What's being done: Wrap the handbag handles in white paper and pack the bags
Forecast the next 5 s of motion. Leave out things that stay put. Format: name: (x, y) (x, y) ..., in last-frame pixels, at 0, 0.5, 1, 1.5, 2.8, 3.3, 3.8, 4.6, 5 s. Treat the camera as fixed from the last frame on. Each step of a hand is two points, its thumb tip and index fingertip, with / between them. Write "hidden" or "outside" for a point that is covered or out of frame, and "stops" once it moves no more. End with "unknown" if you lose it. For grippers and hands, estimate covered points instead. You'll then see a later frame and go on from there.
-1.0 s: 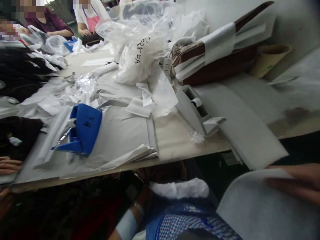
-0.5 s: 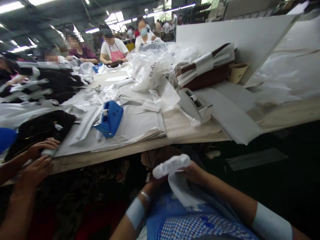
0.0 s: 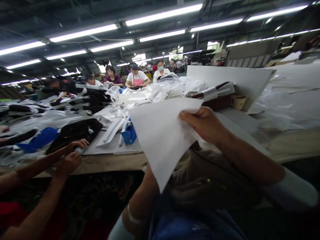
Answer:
brown handbag with wrapped handles: (205, 179) (185, 140) (176, 148) (188, 158) (195, 162) (191, 161) stops
white wrapping paper sheet: (162, 133) (170, 95) (205, 152) (218, 182) (199, 178) (197, 176) (197, 173) (195, 174) (194, 173)
left hand: (169, 151)/(168, 152) (172, 114)/(172, 116) (179, 129)/(179, 131) (187, 147)/(187, 150) (196, 165)/(191, 163) (193, 165)/(191, 168) (185, 161)/(180, 154) (192, 165)/(192, 165) (195, 166)/(197, 160)
right hand: (179, 116)/(178, 114) (172, 95)/(174, 97) (207, 136)/(206, 140) (219, 165)/(218, 168) (200, 165)/(197, 166) (197, 162)/(195, 165) (198, 162)/(195, 162) (205, 164)/(196, 165) (196, 164)/(193, 165)

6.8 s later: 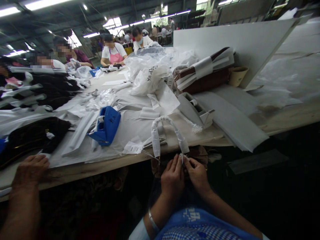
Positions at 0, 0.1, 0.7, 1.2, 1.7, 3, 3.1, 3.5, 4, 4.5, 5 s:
brown handbag with wrapped handles: (179, 159) (179, 158) (183, 158) (183, 157) (182, 158) (181, 160) (181, 159) (182, 159) (183, 162) (185, 167) (185, 167)
white wrapping paper sheet: (181, 163) (182, 163) (180, 169) (183, 163) (184, 161) (178, 172) (178, 172) (182, 172) (189, 178) (221, 183) (213, 183)
left hand: (180, 168)/(182, 156) (179, 168)/(181, 155) (179, 163)/(180, 156) (178, 165)/(181, 155) (179, 167)/(181, 154) (182, 164)/(181, 165) (182, 163)/(180, 165) (182, 164)/(181, 159) (185, 173)/(182, 169) (185, 179)/(183, 174) (199, 181)/(199, 178)
right hand: (183, 158)/(181, 162) (185, 157)/(181, 161) (183, 164)/(181, 163) (182, 161)/(180, 161) (183, 162)/(180, 162) (183, 162)/(181, 161) (183, 163)/(181, 161) (182, 180)/(188, 159) (194, 179)/(191, 177) (236, 192)/(229, 182) (243, 193)/(242, 179)

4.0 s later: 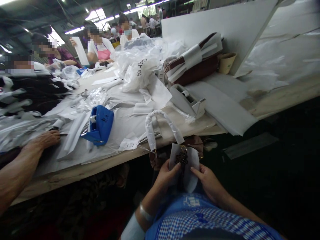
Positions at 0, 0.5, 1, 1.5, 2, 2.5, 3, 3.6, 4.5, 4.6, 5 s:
brown handbag with wrapped handles: (176, 152) (179, 156) (179, 156) (179, 154) (182, 155) (184, 162) (181, 160) (182, 157) stops
white wrapping paper sheet: (186, 167) (215, 168) (207, 168) (232, 175) (255, 163) (211, 179) (213, 172) (187, 170) stops
left hand: (181, 163)/(179, 160) (182, 168)/(180, 164) (194, 168)/(194, 166) (191, 155)/(184, 147) (189, 160)/(187, 155) (184, 164)/(182, 157) (180, 163)/(181, 158) (183, 159)/(181, 155) (180, 166)/(178, 162) (175, 162)/(172, 156) (185, 163)/(185, 161)
right hand: (190, 167)/(187, 166) (228, 174)/(223, 166) (234, 174)/(234, 161) (241, 176)/(237, 172) (277, 172)/(270, 166) (212, 176)/(208, 167) (231, 166)/(226, 163) (187, 157)/(184, 153) stops

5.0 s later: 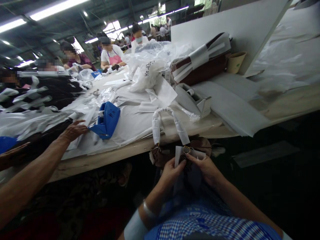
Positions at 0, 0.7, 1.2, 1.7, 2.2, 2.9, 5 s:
white wrapping paper sheet: (188, 169) (187, 168) (183, 168) (181, 159) (182, 160) (182, 154) hidden
left hand: (187, 161)/(187, 159) (182, 160)/(182, 158) (183, 162)/(184, 158) (182, 162)/(178, 151) (178, 163)/(179, 151) (180, 167)/(183, 153) unknown
right hand: (187, 154)/(184, 151) (198, 155)/(189, 156) (187, 158)/(186, 155) (183, 153)/(183, 157) (183, 153)/(181, 156) (183, 152)/(179, 151) (197, 93)/(200, 97)

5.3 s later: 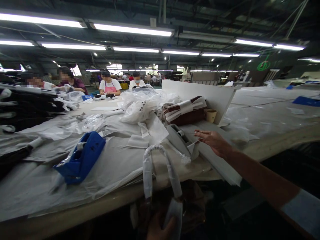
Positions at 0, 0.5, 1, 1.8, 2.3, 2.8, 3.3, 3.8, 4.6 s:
brown handbag with wrapped handles: hidden hidden (170, 204) (171, 204) (173, 202) (173, 201) (175, 207) stops
white wrapping paper sheet: hidden hidden (171, 229) (171, 229) outside outside outside (180, 229) (182, 226)
right hand: (194, 133)/(194, 135) (200, 148)/(201, 150) (192, 212)/(191, 214) (176, 215)/(186, 230) (183, 222)/(178, 224) (181, 220)/(175, 213) outside/(179, 233) outside outside

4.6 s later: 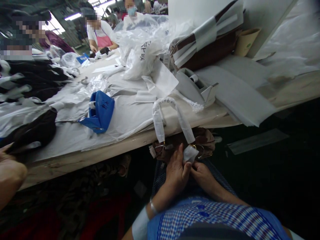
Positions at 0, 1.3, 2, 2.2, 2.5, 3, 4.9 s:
white wrapping paper sheet: (190, 155) (184, 157) (185, 157) (185, 157) (185, 155) (182, 162) (181, 160)
left hand: (190, 162)/(182, 145) (178, 171)/(177, 158) (177, 173)/(182, 163) (178, 176)/(184, 165) (180, 177)/(185, 163) (180, 167)/(181, 166) (182, 166)/(179, 162)
right hand: (183, 164)/(180, 167) (180, 166)/(180, 162) (183, 160)/(182, 166) (185, 160)/(184, 167) (182, 161)/(182, 163) (183, 160)/(182, 163) (220, 100)/(221, 103)

